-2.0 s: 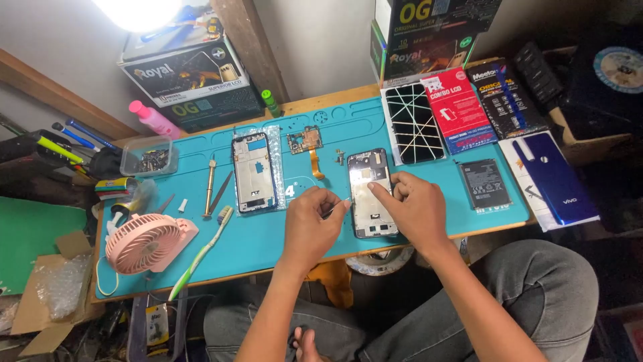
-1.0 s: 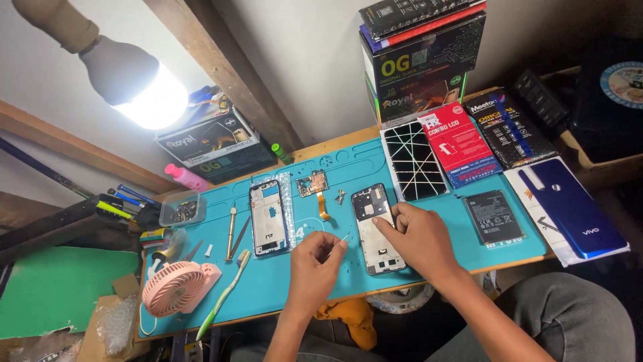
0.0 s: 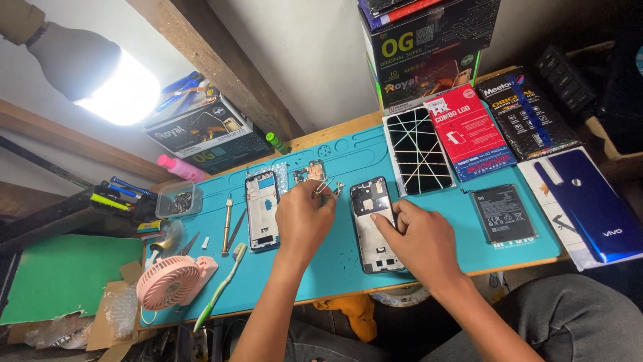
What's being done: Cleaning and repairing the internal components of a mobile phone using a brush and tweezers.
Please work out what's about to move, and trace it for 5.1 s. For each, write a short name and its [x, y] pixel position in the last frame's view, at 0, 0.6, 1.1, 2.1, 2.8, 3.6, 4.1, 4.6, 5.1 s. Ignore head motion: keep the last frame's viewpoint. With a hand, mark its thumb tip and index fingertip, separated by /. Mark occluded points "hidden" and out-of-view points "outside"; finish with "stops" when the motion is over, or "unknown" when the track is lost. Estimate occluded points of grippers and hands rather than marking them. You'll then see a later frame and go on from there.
metal tweezers: [316, 190] [322, 187] [324, 188] [327, 260] [334, 251] [334, 259] stops
left hand: [329, 201]/[330, 199] [331, 198]/[331, 198] [332, 197]/[331, 197] [338, 252]/[339, 260] [345, 245]/[345, 252] [345, 249]/[345, 259] stops
right hand: [379, 219]/[393, 216] [378, 220]/[390, 216] [377, 220]/[391, 216] [374, 223]/[403, 237] [379, 223]/[391, 220] stops

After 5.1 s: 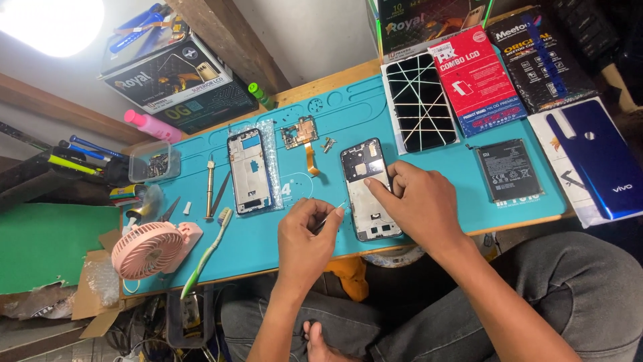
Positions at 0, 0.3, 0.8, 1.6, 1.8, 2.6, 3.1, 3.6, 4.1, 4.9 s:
silver and black phone chassis: [370, 189] [371, 187] [371, 187] [370, 184] [371, 185] [382, 177] [381, 177] [380, 179] [381, 179] [385, 177]
metal tweezers: [325, 220] [326, 219] [325, 218] [324, 216] [324, 209] [284, 229] stops
green and white toothbrush: [208, 253] [208, 253] [208, 253] [208, 253] [208, 253] [205, 256] [264, 260] [330, 249] [326, 243] [338, 258]
left hand: [336, 210]/[336, 221] [339, 207]/[338, 217] [340, 207]/[340, 215] [338, 204]/[338, 211] [338, 198]/[338, 205] [231, 251]/[224, 234] [261, 267]/[266, 252] [328, 266]/[339, 237] [325, 258]/[333, 229] [337, 265]/[349, 244]
right hand: [375, 183]/[388, 183] [374, 181]/[388, 182] [374, 180]/[391, 177] [372, 180]/[390, 175] [372, 180]/[390, 176] [386, 171]/[403, 186] [384, 172]/[398, 186] [384, 176]/[403, 192] [386, 175]/[402, 190] [390, 172]/[407, 190]

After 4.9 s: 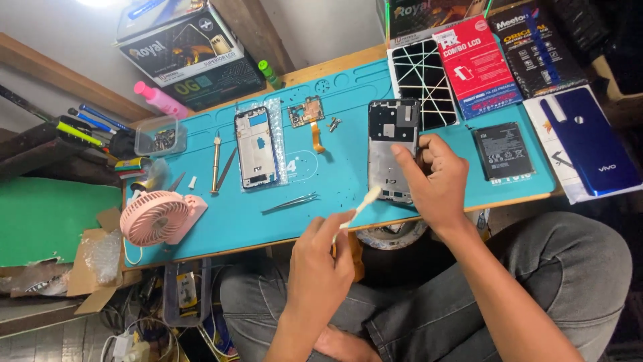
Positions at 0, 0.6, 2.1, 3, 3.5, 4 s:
silver and black phone chassis: [393, 152] [410, 141] [397, 153] [408, 148] [403, 151] [401, 151]
green and white toothbrush: [345, 227] [344, 208] [347, 218] [365, 197] [341, 202] [347, 208]
left hand: [344, 234]/[356, 215] [341, 218]/[350, 198] [343, 232]/[353, 211] [363, 188]/[365, 185] [347, 210]/[346, 186] [347, 220]/[358, 193]
right hand: [398, 147]/[412, 165] [419, 143]/[426, 152] [401, 148]/[414, 166] [417, 145]/[421, 160] [405, 150]/[421, 169] [404, 148]/[421, 167]

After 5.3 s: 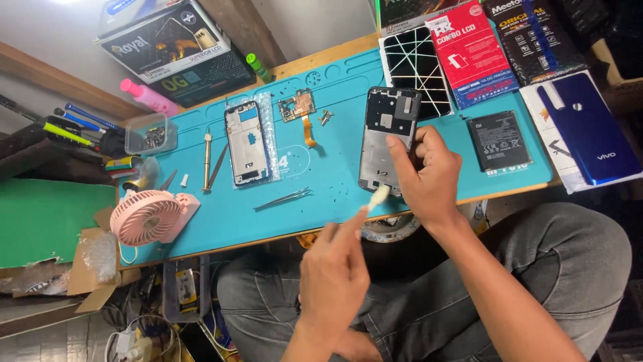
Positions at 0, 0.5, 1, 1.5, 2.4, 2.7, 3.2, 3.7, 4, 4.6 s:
silver and black phone chassis: [389, 141] [391, 141] [383, 148] [381, 151] [376, 144] stops
metal tweezers: [282, 199] [282, 199] [282, 199] [286, 199] [317, 191] [302, 182] [301, 185] [323, 203] [332, 206] [335, 196]
green and white toothbrush: [354, 223] [355, 212] [231, 216] stops
left hand: [353, 235]/[366, 209] [351, 227]/[358, 199] [227, 220]/[231, 210] [281, 205]/[282, 197] [330, 188]/[326, 196] [318, 183]/[318, 193] [321, 180]/[323, 187] [326, 201]/[335, 201] [345, 198]/[344, 207] [349, 189]/[347, 197]
right hand: [392, 141]/[405, 154] [394, 136]/[408, 155] [388, 141]/[396, 153] [385, 144]/[396, 153] [381, 138]/[387, 143] [382, 139]/[389, 146] [382, 139]/[389, 144] [385, 142]/[390, 146] [383, 144]/[392, 145] [384, 142]/[392, 141]

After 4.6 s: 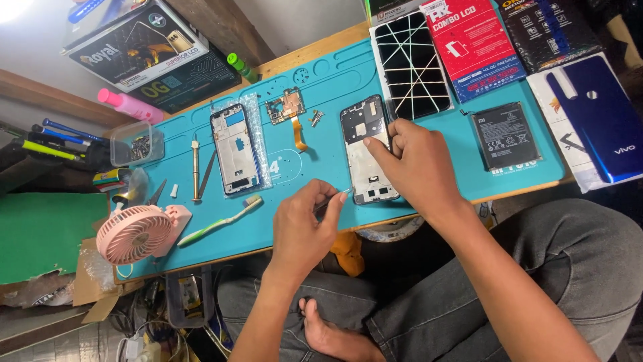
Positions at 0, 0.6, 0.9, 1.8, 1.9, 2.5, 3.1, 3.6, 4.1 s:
silver and black phone chassis: [369, 150] [369, 149] [367, 149] [367, 150] [367, 152] [376, 175] stops
left hand: [341, 196]/[338, 205] [340, 201]/[337, 211] [338, 198]/[336, 208] [339, 209]/[336, 217] [337, 204]/[334, 211] [336, 208]/[337, 218] [344, 198]/[343, 210] [346, 193]/[344, 205] [342, 186]/[340, 196]
right hand: [376, 142]/[386, 140] [374, 142]/[386, 141] [372, 141]/[385, 141] [370, 143]/[384, 142] [369, 144]/[383, 143] [379, 165]/[395, 157] [380, 164]/[393, 164] stops

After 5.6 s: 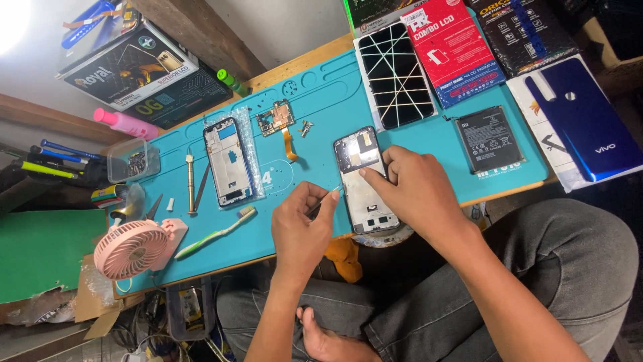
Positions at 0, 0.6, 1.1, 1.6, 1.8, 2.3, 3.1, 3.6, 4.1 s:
metal tweezers: [318, 205] [318, 198] [315, 188] [315, 193] [316, 191] [314, 191] [315, 191] [315, 194] [313, 188]
left hand: [333, 196]/[332, 204] [331, 191]/[331, 199] [327, 181]/[325, 188] [329, 186]/[327, 194] [331, 185]/[327, 194] [331, 186]/[326, 195] [329, 186]/[324, 196] [330, 188]/[325, 198] [327, 181]/[323, 192]

